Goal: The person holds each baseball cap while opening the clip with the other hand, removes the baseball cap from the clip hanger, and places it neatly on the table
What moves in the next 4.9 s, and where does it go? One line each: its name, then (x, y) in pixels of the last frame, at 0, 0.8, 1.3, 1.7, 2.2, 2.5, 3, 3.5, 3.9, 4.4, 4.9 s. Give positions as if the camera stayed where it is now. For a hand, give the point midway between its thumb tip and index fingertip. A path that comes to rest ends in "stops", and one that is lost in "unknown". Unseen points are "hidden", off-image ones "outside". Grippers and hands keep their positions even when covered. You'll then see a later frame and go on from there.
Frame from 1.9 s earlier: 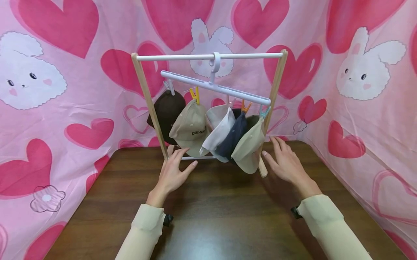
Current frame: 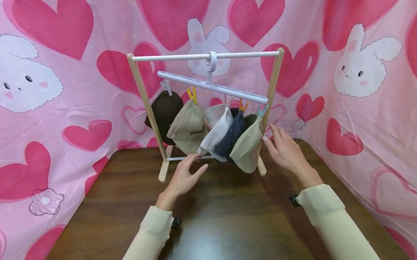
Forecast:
left hand: (205, 162) (210, 162) (214, 163) (218, 164) (221, 165) (222, 165) (226, 165) (229, 164) (230, 163) (233, 161) (237, 160)
right hand: (268, 131) (268, 127) (268, 125) (266, 122) (265, 121) (264, 120) (264, 116) stops

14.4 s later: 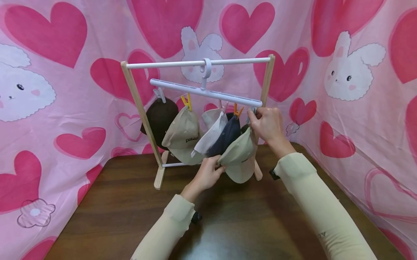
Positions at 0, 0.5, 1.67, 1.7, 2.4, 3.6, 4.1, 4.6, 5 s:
beige baseball cap: (238, 156) (239, 157) (239, 161) (240, 161) (244, 163) (251, 165) stops
left hand: (227, 166) (228, 167) (227, 171) (228, 171) (231, 171) (238, 174) (241, 175) stops
right hand: (252, 115) (252, 116) (253, 115) (253, 115) (254, 114) (257, 111) (259, 109) stops

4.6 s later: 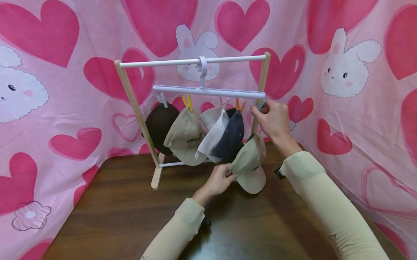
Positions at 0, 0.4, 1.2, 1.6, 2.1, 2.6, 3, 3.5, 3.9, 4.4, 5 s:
beige baseball cap: (250, 163) (249, 164) (249, 163) (251, 162) (254, 164) (257, 165) (259, 167) (261, 169) (263, 171) (264, 173) (267, 174)
left hand: (239, 175) (239, 175) (237, 174) (239, 174) (242, 175) (244, 176) (246, 177) (251, 177) (251, 181) (249, 184) (251, 180)
right hand: (254, 105) (256, 105) (256, 108) (255, 107) (251, 107) (247, 107) (243, 105) (240, 103) stops

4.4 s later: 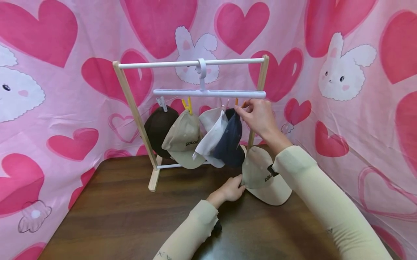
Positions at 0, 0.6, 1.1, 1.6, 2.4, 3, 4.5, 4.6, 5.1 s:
left hand: (248, 187) (250, 183) (244, 181) (235, 175) (227, 159) (225, 155) (229, 161) stops

